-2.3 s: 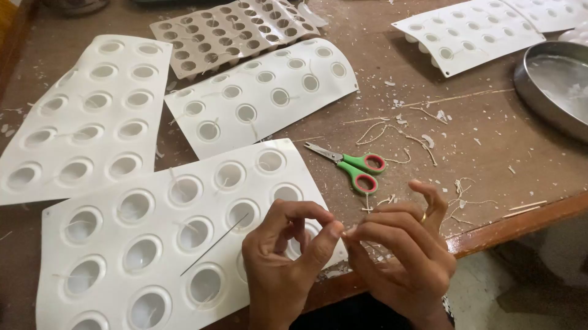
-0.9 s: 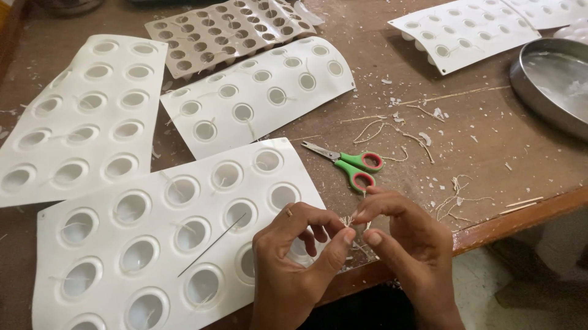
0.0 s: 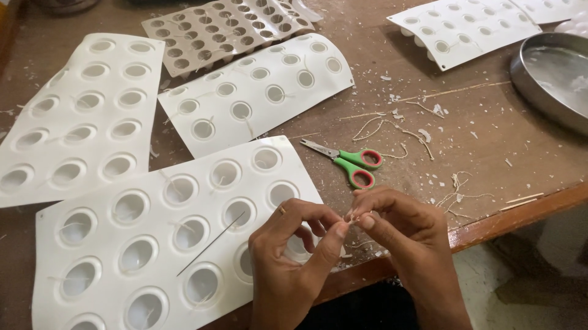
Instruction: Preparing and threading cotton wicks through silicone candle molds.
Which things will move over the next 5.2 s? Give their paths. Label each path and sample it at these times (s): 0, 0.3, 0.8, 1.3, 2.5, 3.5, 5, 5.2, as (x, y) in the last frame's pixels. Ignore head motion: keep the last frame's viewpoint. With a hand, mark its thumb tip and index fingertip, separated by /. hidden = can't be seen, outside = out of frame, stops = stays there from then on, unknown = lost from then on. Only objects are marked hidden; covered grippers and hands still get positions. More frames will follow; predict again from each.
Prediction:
short white cotton wick: (351, 220) (353, 223) (352, 234) (343, 210) (330, 229) (351, 234) (317, 234) (322, 232)
left hand: (341, 226)/(335, 224) (353, 229)/(342, 215) (347, 225)/(340, 215) (316, 210)/(315, 212) (316, 209)/(318, 207) (343, 226)/(339, 224) (312, 218)/(308, 216) (315, 217)/(314, 215)
right hand: (363, 219)/(359, 215) (361, 221)/(356, 218) (358, 218)/(355, 217) (384, 205)/(371, 204) (414, 123)/(410, 122) (367, 216)/(364, 207) (358, 108)/(358, 106) (368, 105)/(367, 102)

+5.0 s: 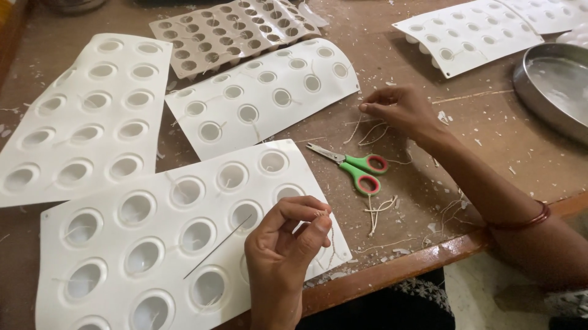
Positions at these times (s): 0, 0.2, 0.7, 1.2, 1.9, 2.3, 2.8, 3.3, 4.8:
short white cotton wick: (331, 237) (336, 235) (344, 226) (353, 220) (358, 217) (353, 213) (354, 216) (349, 221) (328, 258)
left hand: (325, 220)/(321, 219) (329, 220)/(327, 217) (342, 219)/(339, 217) (350, 226)/(348, 222) (355, 230)/(353, 216) (353, 226)/(351, 220) (349, 226)/(350, 219) (356, 230)/(346, 210) (320, 236)/(291, 210)
right hand: (366, 111)/(366, 108) (377, 108)/(375, 105) (374, 183)/(364, 178) (366, 225)/(355, 210) (362, 209)/(353, 206) (365, 204)/(351, 199) (366, 224)/(358, 204) (361, 224)/(355, 216) (474, 170)/(478, 176)

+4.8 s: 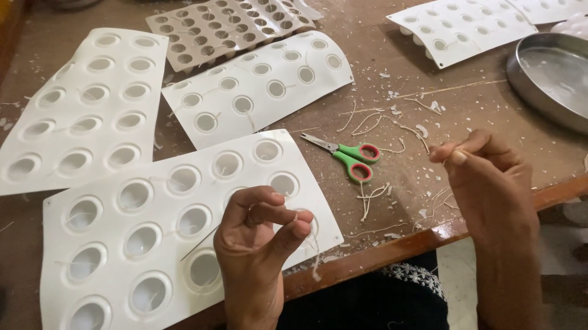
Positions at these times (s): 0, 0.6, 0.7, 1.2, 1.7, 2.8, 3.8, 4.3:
short white cotton wick: (314, 244) (323, 236) (322, 234) (304, 234) (300, 225) (316, 205) (329, 169) (334, 117)
thin cotton wick strand: (432, 156) (434, 124) (421, 115) (363, 93) (375, 103) (383, 98) stops
left hand: (306, 223)/(279, 198) (319, 227)/(295, 204) (320, 227)/(295, 202) (299, 210)/(293, 194) (296, 206)/(297, 192) (318, 201)/(316, 196) (328, 150)/(324, 148) (337, 89)/(338, 87)
right hand: (459, 159)/(463, 165) (440, 117)/(459, 89) (427, 111)/(443, 87) (371, 83)/(373, 69) (380, 85)/(378, 75) (344, 214)/(328, 185) (407, 193)/(404, 189) (423, 176)/(419, 172)

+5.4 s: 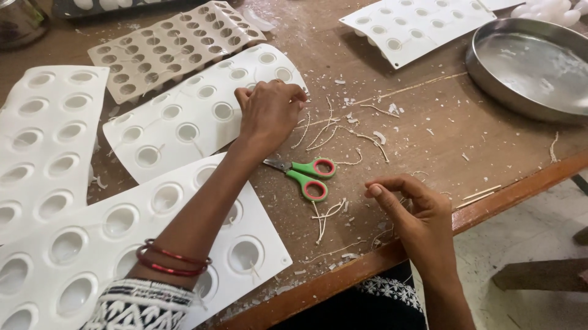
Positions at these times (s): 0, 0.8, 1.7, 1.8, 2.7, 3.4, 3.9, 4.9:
short white cotton wick: (300, 121) (280, 135) stops
thick twisted cotton wick: (378, 143) (378, 143) (331, 278) (326, 285) (294, 300) (303, 288) (305, 298) (314, 298)
left hand: (302, 105)/(303, 103) (180, 283)/(184, 274) (324, 306)/(311, 272) (321, 300)/(309, 279) (308, 290)/(302, 292) (297, 284)/(300, 301) (312, 300)/(292, 288) (305, 298)/(312, 294)
right hand: (375, 192)/(371, 185) (400, 173)/(402, 162) (347, 279)/(345, 270) (345, 284)/(344, 272) (334, 294)/(356, 279) (330, 291)/(363, 276) (326, 293)/(361, 277) (322, 293)/(348, 285)

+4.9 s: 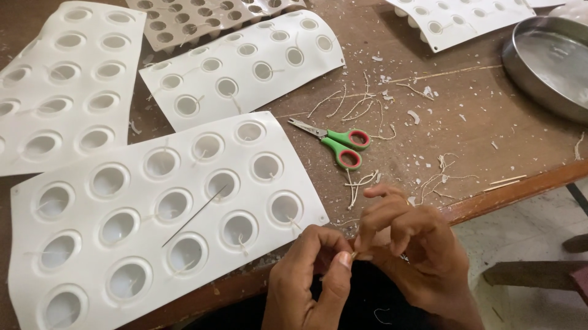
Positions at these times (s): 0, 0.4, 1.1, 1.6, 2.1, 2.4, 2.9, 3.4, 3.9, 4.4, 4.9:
thick twisted cotton wick: (353, 256) (344, 255) (347, 251) (346, 248) (338, 252) (333, 255) (329, 243) (333, 247) (332, 246) (335, 248) (331, 255)
left hand: (343, 255)/(347, 254) (341, 253)/(336, 250) (334, 246)/(339, 245) (337, 245)/(337, 243) (349, 250)/(341, 241) (338, 248)/(336, 246) (318, 239)/(325, 234) (336, 244)/(333, 243) (339, 243)/(335, 242) (340, 246)/(335, 243) (336, 250)/(331, 247)
right hand: (361, 251)/(395, 243) (361, 259)/(363, 243) (350, 255)/(353, 248) (355, 250)/(356, 242) (359, 245)/(360, 236) (347, 248)/(360, 240) (353, 247)/(356, 237) (358, 242)/(360, 237) (352, 247)/(355, 241) (368, 237)/(370, 225) (351, 250)/(352, 242)

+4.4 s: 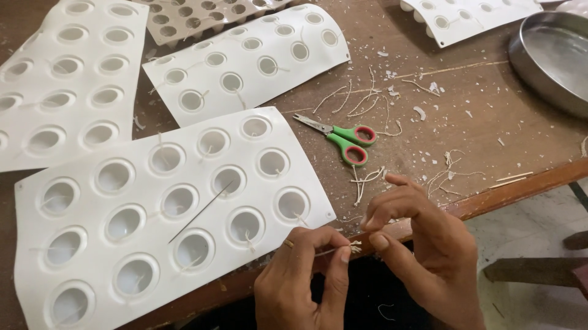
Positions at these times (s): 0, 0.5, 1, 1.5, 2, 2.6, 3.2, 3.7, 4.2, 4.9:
thick twisted cotton wick: (340, 248) (336, 255) (345, 232) (344, 246) (337, 241) (320, 262) (320, 248) (330, 248) (338, 242) (338, 238)
thin cotton wick strand: hidden hidden hidden hidden hidden (427, 163) (420, 112) (409, 109) (404, 106) (404, 106)
left hand: (345, 246)/(339, 243) (341, 251)/(336, 247) (324, 242)/(314, 233) (347, 250)/(337, 240) (331, 248)/(322, 244) (302, 245)/(295, 238) (309, 244)/(304, 235) (320, 241)/(314, 233) (325, 235)/(325, 225) (329, 236)/(329, 231)
right hand: (374, 237)/(376, 225) (356, 250)/(357, 243) (372, 218)/(365, 217) (353, 238)/(352, 239) (376, 224)/(370, 229) (447, 168)/(438, 170) (425, 113)/(425, 108) (411, 98)/(408, 91) (401, 156)/(395, 150) (343, 244)/(351, 237)

